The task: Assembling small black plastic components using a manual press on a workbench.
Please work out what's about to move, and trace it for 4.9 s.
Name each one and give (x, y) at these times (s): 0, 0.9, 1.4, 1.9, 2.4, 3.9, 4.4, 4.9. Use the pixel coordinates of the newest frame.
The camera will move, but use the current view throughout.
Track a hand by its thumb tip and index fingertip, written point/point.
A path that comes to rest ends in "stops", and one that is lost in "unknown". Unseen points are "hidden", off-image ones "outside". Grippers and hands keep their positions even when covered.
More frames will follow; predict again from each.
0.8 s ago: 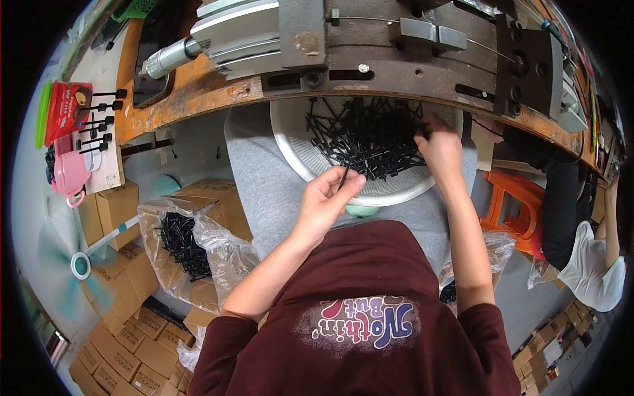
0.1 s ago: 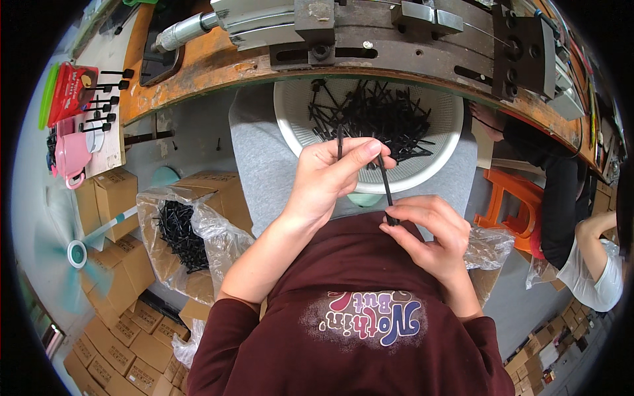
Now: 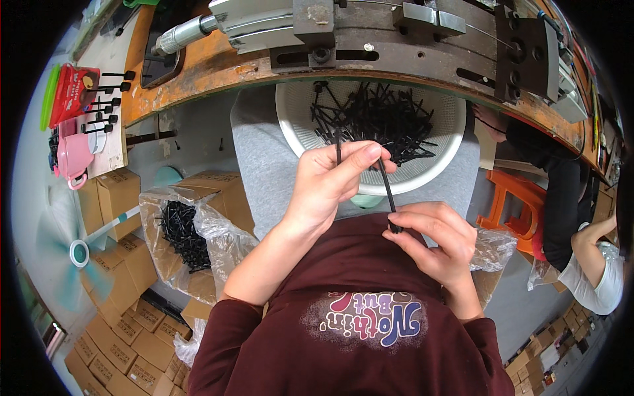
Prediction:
black plastic stem with knob: (339, 148) (335, 148) (334, 146) (341, 153) (361, 147) hidden outside (436, 22)
black plastic stem with knob: (388, 193) (388, 205) (384, 200) (387, 198) (446, 104) hidden hidden hidden
left hand: (366, 143)/(379, 151) (369, 147)/(381, 159) (367, 143)/(379, 155) (374, 152)/(386, 162) (377, 142)/(394, 145) unknown
right hand: (389, 235)/(392, 219) (383, 255)/(394, 231) (381, 250)/(391, 227) (380, 245)/(393, 223) (426, 162)/(444, 139) unknown

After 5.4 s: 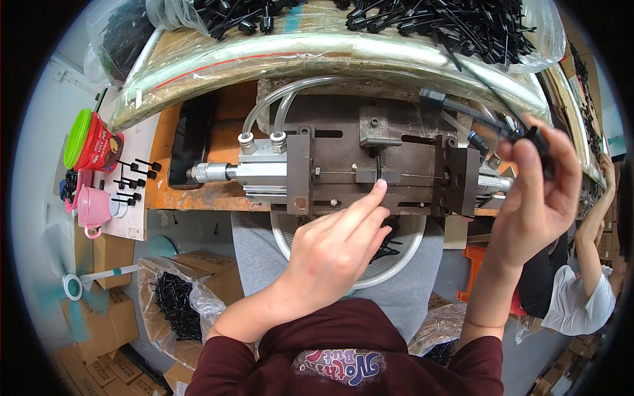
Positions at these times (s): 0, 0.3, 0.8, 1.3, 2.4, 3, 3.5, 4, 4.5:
black plastic stem with knob: (378, 168) (317, 237) (333, 309) (390, 267) (383, 272) (386, 264) (332, 245) (360, 255) (381, 279)
black plastic stem with knob: (461, 108) (422, 205) (371, 200) (378, 171) hidden hidden hidden hidden hidden
black plastic stem with knob: hidden (463, 214) (462, 215) (449, 231) (379, 173) (379, 171) hidden hidden hidden
black plastic stem with knob: (503, 104) (457, 182) (463, 186) (466, 225) (473, 244) (450, 216) (378, 180) (377, 182) (421, 226)
left hand: (380, 234)/(381, 218) (364, 266)/(353, 198) (368, 265)/(372, 235) (370, 231)/(376, 211) (378, 235)/(379, 216) (377, 235)/(379, 211) (342, 294)/(334, 207) (355, 310)/(352, 284) (362, 328)/(362, 308)
right hand: (522, 146)/(542, 120) (480, 217)/(498, 183) (472, 223)/(497, 206) (440, 249)/(464, 247) (455, 315)/(488, 237) (418, 256)/(434, 240) (388, 244)/(383, 226) (384, 232)/(380, 212) (422, 210)/(403, 216)

